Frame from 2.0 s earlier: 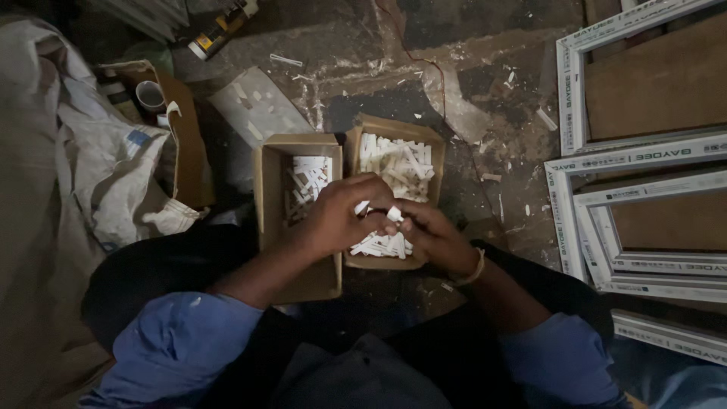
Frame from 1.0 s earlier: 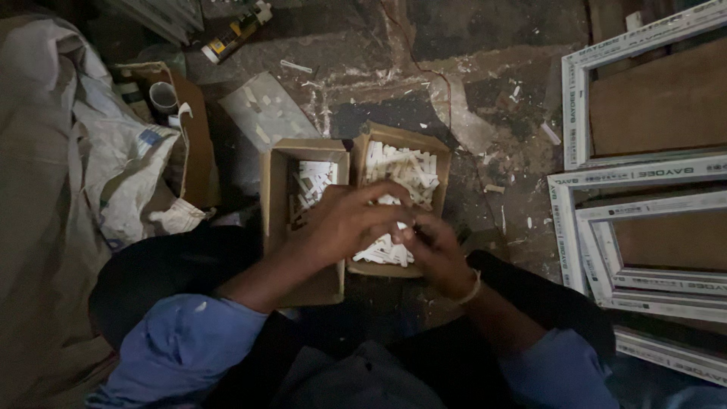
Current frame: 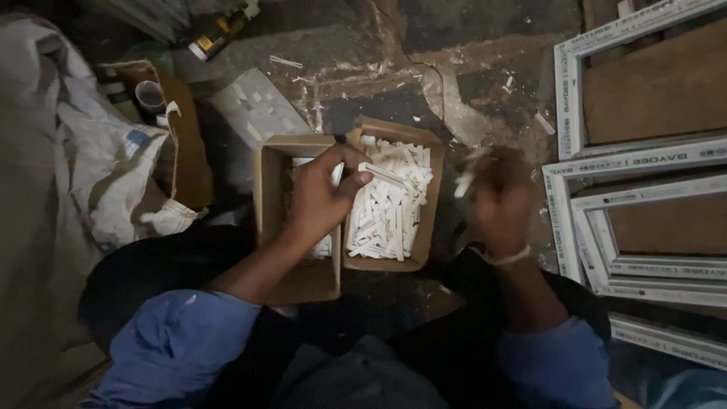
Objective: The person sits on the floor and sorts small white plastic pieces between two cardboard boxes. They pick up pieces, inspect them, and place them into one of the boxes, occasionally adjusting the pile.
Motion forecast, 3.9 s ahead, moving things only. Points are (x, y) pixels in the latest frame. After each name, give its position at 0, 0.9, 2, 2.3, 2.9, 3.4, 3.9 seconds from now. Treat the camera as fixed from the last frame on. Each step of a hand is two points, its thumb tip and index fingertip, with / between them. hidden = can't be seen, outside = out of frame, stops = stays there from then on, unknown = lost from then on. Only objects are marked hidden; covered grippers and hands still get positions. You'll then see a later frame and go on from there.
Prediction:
white plastic strip: (337, 174) (352, 207) (392, 188) (397, 190) (399, 201) (390, 206) (395, 195)
left hand: (370, 175)/(364, 162) (357, 162)/(370, 156) (383, 193)/(386, 157) (383, 198)/(383, 165) (383, 204)/(385, 172) (380, 206)/(393, 152) (386, 207)/(392, 188)
right hand: (488, 167)/(489, 148) (440, 200)/(452, 191) (410, 206)/(400, 199) (403, 205)/(409, 187) (400, 218)/(411, 200) (399, 213)/(404, 210) (414, 197)/(408, 199)

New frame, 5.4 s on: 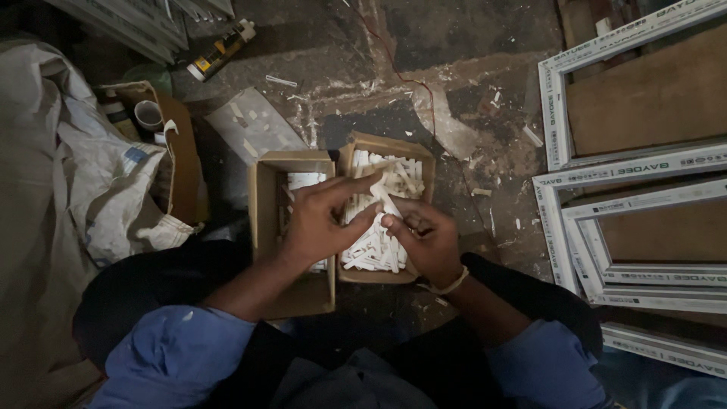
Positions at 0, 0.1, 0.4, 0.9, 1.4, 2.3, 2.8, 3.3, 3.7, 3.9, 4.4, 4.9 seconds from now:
white plastic strip: (386, 203) (384, 204) (383, 214) (390, 213) (369, 195) hidden hidden hidden hidden hidden hidden hidden
white plastic strip: hidden hidden hidden hidden hidden (328, 176) (353, 196) (374, 213) (374, 218) (372, 224) (381, 207) (376, 211)
left hand: (377, 210)/(378, 175) (374, 208)/(376, 175) (374, 210)/(380, 192) (371, 211)/(367, 204) (354, 189)/(355, 178) (336, 188)/(327, 148) (354, 194)/(354, 172) (369, 208)/(377, 193) (362, 217)/(382, 205) (355, 218)/(379, 209) (368, 212)/(383, 191) (358, 211)/(365, 202)
right hand: (386, 223)/(386, 207) (385, 225)/(385, 208) (389, 222)/(383, 214) (410, 201)/(404, 195) (416, 181)/(412, 172) (390, 215)/(388, 210) (428, 180)/(435, 174) (386, 205)/(371, 206) (383, 220)/(367, 219) (373, 229)/(364, 223) (377, 213)/(373, 212) (370, 217)/(378, 204)

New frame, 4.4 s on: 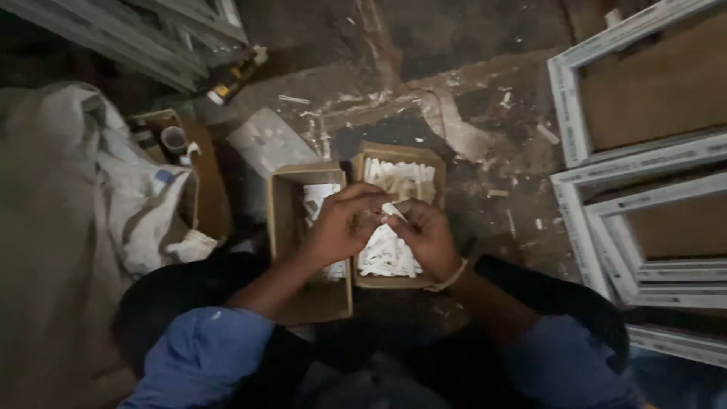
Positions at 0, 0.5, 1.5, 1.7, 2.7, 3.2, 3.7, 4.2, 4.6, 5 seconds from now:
white plastic strip: (393, 211) (387, 216) (391, 215) (384, 202) (380, 196) (382, 211) (388, 192) (380, 201) (377, 208) (388, 227)
left hand: (380, 217)/(392, 196) (370, 217)/(377, 208) (377, 208)/(373, 200) (364, 193)/(366, 186) (353, 189)/(359, 179) (358, 196)/(362, 198) (364, 201)/(366, 175) (359, 202)/(363, 185) (359, 209)/(365, 185) (381, 231)/(392, 208)
right hand: (389, 218)/(386, 217) (382, 222)/(389, 209) (382, 222)/(382, 203) (388, 218)/(385, 202) (395, 216)/(391, 194) (396, 234)/(390, 219) (409, 205)/(400, 198) (397, 220)/(391, 214) (392, 227)/(388, 218) (396, 240)/(393, 220)

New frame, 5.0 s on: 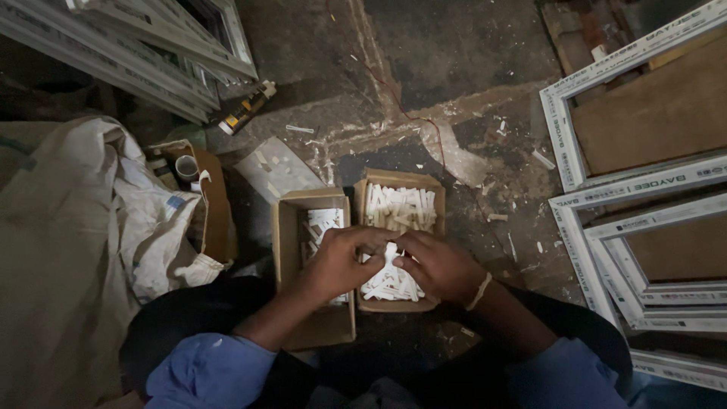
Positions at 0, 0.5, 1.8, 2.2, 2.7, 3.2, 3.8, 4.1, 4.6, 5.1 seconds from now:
white plastic strip: (391, 250) (392, 249) (375, 218) hidden hidden hidden hidden hidden hidden hidden
left hand: (384, 254)/(394, 232) (391, 258)/(393, 251) (369, 231)/(371, 214) (363, 250)/(355, 234) (380, 187)/(376, 176) (415, 217)/(395, 188) (413, 237)/(406, 205) (410, 242)/(410, 221) (399, 220)/(387, 193) (391, 215)/(380, 190)
right hand: (399, 264)/(395, 243) (400, 266)/(404, 263) (391, 244)/(389, 238) (387, 289)/(403, 287) (457, 172)/(476, 165) (454, 182)/(468, 168) (481, 202)/(489, 187) (426, 211)/(428, 201) (402, 228)/(408, 203) (391, 218)/(397, 194)

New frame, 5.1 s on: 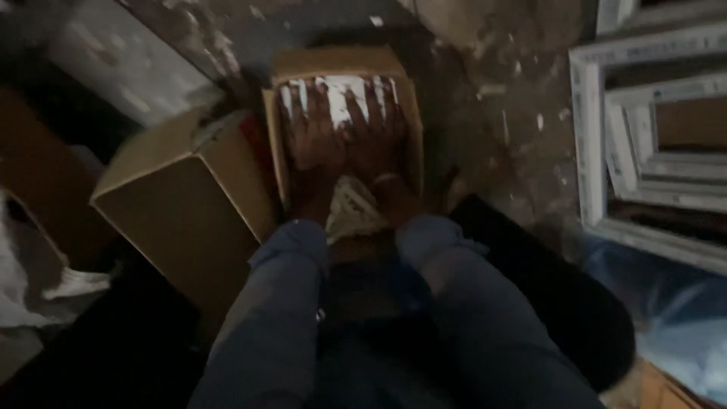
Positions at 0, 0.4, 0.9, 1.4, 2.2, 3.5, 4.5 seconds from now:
white plastic strip: hidden hidden hidden hidden hidden (250, 267) (274, 242)
left hand: (344, 121)/(323, 83) (363, 153)/(327, 116) (353, 144)/(333, 114) (358, 151)/(350, 156) (295, 197)/(284, 194) (266, 235)/(278, 206) (256, 208)/(274, 186)
right hand: (344, 123)/(349, 85) (348, 149)/(362, 107) (345, 148)/(361, 107) (404, 128)/(404, 111) (342, 194)/(342, 158) (318, 244)/(321, 221) (407, 191)/(416, 183)

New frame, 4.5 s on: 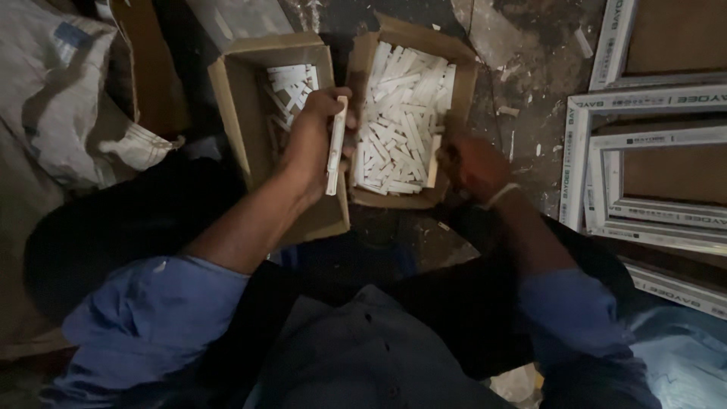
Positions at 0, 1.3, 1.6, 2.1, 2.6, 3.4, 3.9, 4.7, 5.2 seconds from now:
white plastic strip: (336, 145) (396, 143) (395, 142) (401, 155) (385, 172) (386, 163) (388, 147) (392, 127) (392, 126)
left hand: (338, 103)/(351, 96) (397, 158)/(394, 142) (396, 153)/(395, 139) (390, 154)/(406, 145) (379, 166)/(401, 166) (377, 149)/(396, 147) (363, 130)/(379, 125) (382, 129)/(383, 102) (385, 134)/(380, 93)
right hand: (438, 155)/(444, 153) (396, 163)/(406, 159) (403, 158)/(405, 143) (402, 169)/(386, 153) (393, 185)/(381, 187) (393, 168)/(378, 163) (407, 158)/(400, 176) (408, 144)/(409, 148) (408, 145)/(416, 142)

